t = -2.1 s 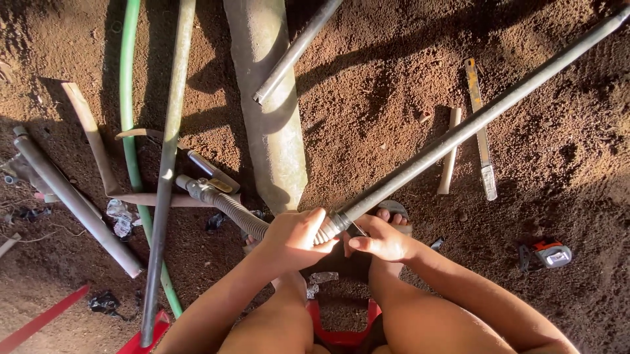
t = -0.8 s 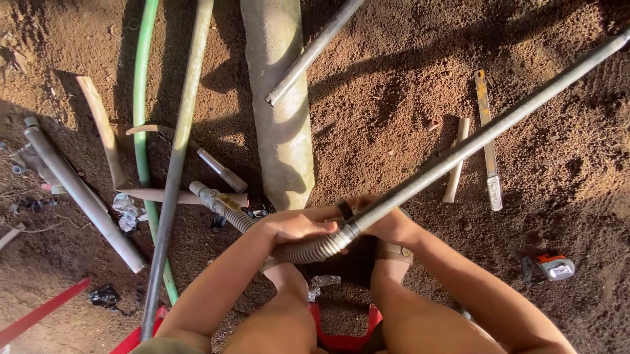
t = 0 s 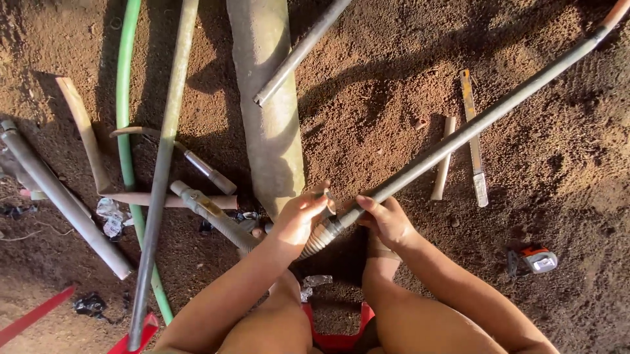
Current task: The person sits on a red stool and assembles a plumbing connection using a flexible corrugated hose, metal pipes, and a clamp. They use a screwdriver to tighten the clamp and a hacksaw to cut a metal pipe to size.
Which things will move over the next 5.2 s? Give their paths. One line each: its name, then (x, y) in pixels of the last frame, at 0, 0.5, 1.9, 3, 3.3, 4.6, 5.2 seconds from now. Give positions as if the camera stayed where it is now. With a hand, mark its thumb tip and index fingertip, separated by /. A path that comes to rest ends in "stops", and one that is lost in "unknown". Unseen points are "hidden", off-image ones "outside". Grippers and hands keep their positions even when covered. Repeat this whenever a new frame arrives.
grey pipe joined to corrugated hose with valve: (406, 177) (407, 161) hidden (414, 157) (409, 159) (401, 158) (401, 159)
roll of black tape: (324, 204) (322, 196) hidden (316, 183) stops
hacksaw blade with wrapped handle: (474, 142) (474, 142) (487, 163) (389, 197) (382, 207) (389, 236) (370, 233)
left hand: (330, 205)/(333, 212) (316, 200)/(321, 203) unknown
right hand: (354, 197)/(356, 198) (346, 179)/(349, 181) (458, 198)/(460, 194) (446, 226)/(430, 205) (454, 237)/(430, 221) (483, 262)/(465, 250) (462, 260)/(446, 241)

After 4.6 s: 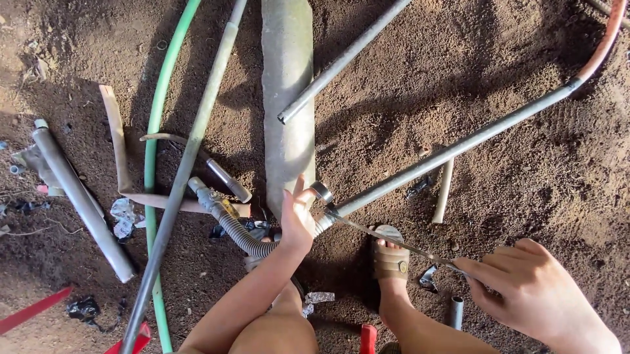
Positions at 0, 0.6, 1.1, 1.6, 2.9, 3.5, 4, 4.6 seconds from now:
hacksaw blade with wrapped handle: (394, 241) (377, 236) (378, 235) (383, 235) (384, 235) (381, 232) (366, 229) (342, 218)
left hand: (287, 194)/(304, 188) (286, 194)/(302, 175) (287, 193)/(301, 175) (287, 192)/(301, 175) (289, 189)/(305, 184) (288, 191)/(299, 209) (291, 195)/(307, 188) (294, 196)/(324, 198)
right hand: (477, 274)/(461, 262) (458, 272)/(443, 253) (448, 270)/(443, 253) (452, 269)/(447, 250) (460, 272)/(453, 253) (456, 273)/(452, 254) (425, 262)/(423, 242) (390, 250)/(390, 230)

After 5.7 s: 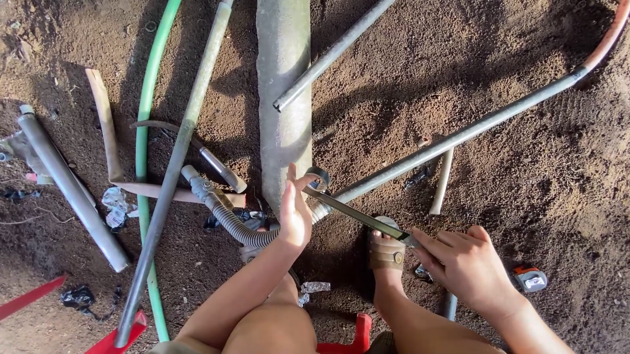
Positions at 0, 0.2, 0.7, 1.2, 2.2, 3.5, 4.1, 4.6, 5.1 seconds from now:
grey pipe joined to corrugated hose with valve: (400, 168) (400, 169) (401, 170) (400, 169) (400, 166) (402, 172) (399, 171) (402, 172) (405, 188)
roll of black tape: (317, 179) (317, 179) (319, 181) (322, 183) (320, 179) (321, 184) (321, 183) (324, 182) (307, 168)
hacksaw blade with wrapped handle: (364, 218) (367, 220) (370, 223) (346, 209) (366, 216) (356, 213) (351, 209) (369, 215) (378, 203)
left hand: (289, 186)/(319, 182) (290, 186)/(317, 183) (293, 188)/(319, 181) (295, 191)/(306, 167) (288, 190)/(320, 182) (294, 194)/(323, 184) (293, 196)/(323, 185) (296, 194)/(326, 184) (274, 190)/(304, 173)
right hand: (418, 253)/(415, 230) (427, 256)/(422, 232) (431, 261)/(429, 238) (402, 240)/(402, 221) (421, 245)/(420, 227) (415, 239)/(415, 224) (409, 237)/(412, 223) (421, 238)/(422, 226) (441, 232)/(444, 228)

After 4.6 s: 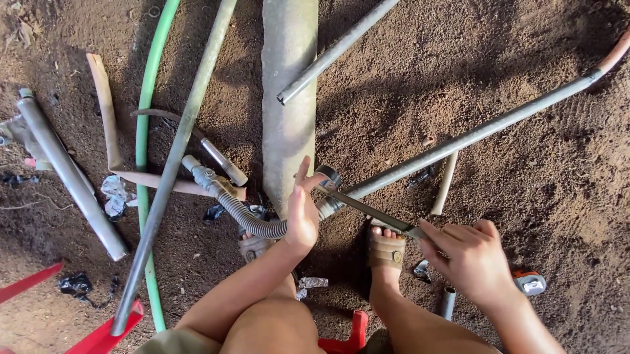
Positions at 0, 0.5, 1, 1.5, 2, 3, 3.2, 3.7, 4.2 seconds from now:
grey pipe joined to corrugated hose with valve: (406, 168) (408, 184) (408, 184) (408, 184) (408, 184) (418, 182) (416, 182) (410, 188) (412, 194)
roll of black tape: (328, 177) (311, 163) (288, 156) (495, 9) (495, 9) (495, 9) (495, 9) (495, 9) (486, 3)
hacksaw blade with wrapped handle: (372, 211) (381, 199) (424, 172) (431, 175) (561, 169) (558, 189) (605, 171) (502, 38) (497, 39)
left hand: (298, 189)/(329, 180) (276, 184)/(307, 167) (279, 174)/(285, 162) (276, 165)/(277, 154) (322, 201)/(321, 195) (344, 242)/(331, 213) (340, 242)/(334, 219) (332, 244)/(328, 233) (340, 250)/(340, 230)
right hand: (424, 235)/(425, 223) (444, 229)/(447, 226) (486, 217)/(488, 215) (496, 219)/(497, 217) (573, 219)/(556, 236) (532, 239)/(526, 240) (575, 223)/(566, 226) (520, 73)/(523, 92) (529, 62)/(527, 69)

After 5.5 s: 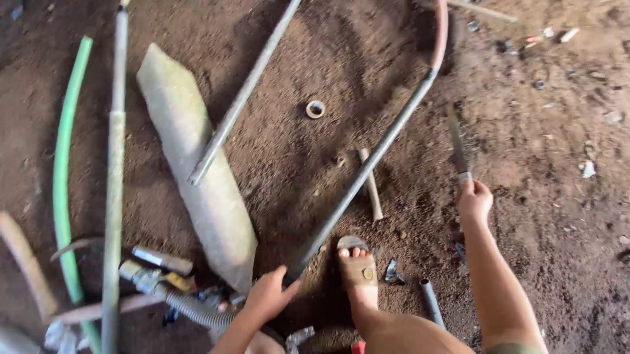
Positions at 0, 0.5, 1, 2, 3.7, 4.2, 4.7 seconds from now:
grey pipe joined to corrugated hose with valve: (337, 210) (334, 210) (330, 203) (329, 218) (265, 227) (259, 223) (276, 265)
hacksaw blade with wrapped handle: (458, 146) (454, 142) (454, 143) (443, 154) hidden hidden hidden
left hand: (295, 284)/(285, 279) (291, 284)/(291, 271) (286, 272)/(275, 247) (186, 298)/(176, 321) (61, 341)/(71, 312) (55, 339)/(69, 324) (123, 287)/(146, 286)
right hand: (466, 180)/(459, 181) (460, 182)/(455, 184) (460, 186)/(456, 187) (437, 183)/(452, 186) unknown

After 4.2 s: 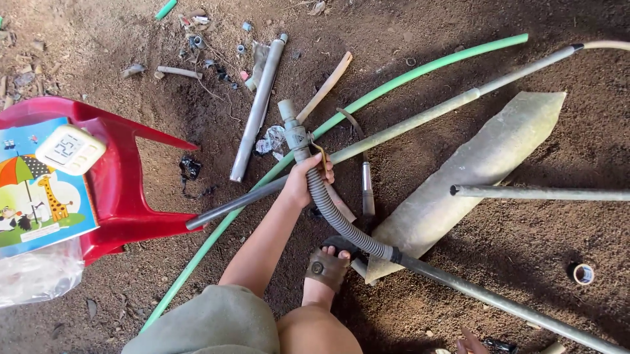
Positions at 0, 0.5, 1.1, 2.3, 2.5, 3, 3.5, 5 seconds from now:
grey pipe joined to corrugated hose with valve: (467, 288) (429, 317) (348, 295) (415, 319) (418, 313) (423, 321) (427, 324) (444, 328)
left hand: (321, 155)/(329, 158) (389, 196)/(380, 206) (355, 193)/(362, 197) (367, 216)/(359, 199) (369, 219)/(360, 199) (374, 225)/(363, 204) (363, 197)/(362, 203) (358, 200)/(371, 194)

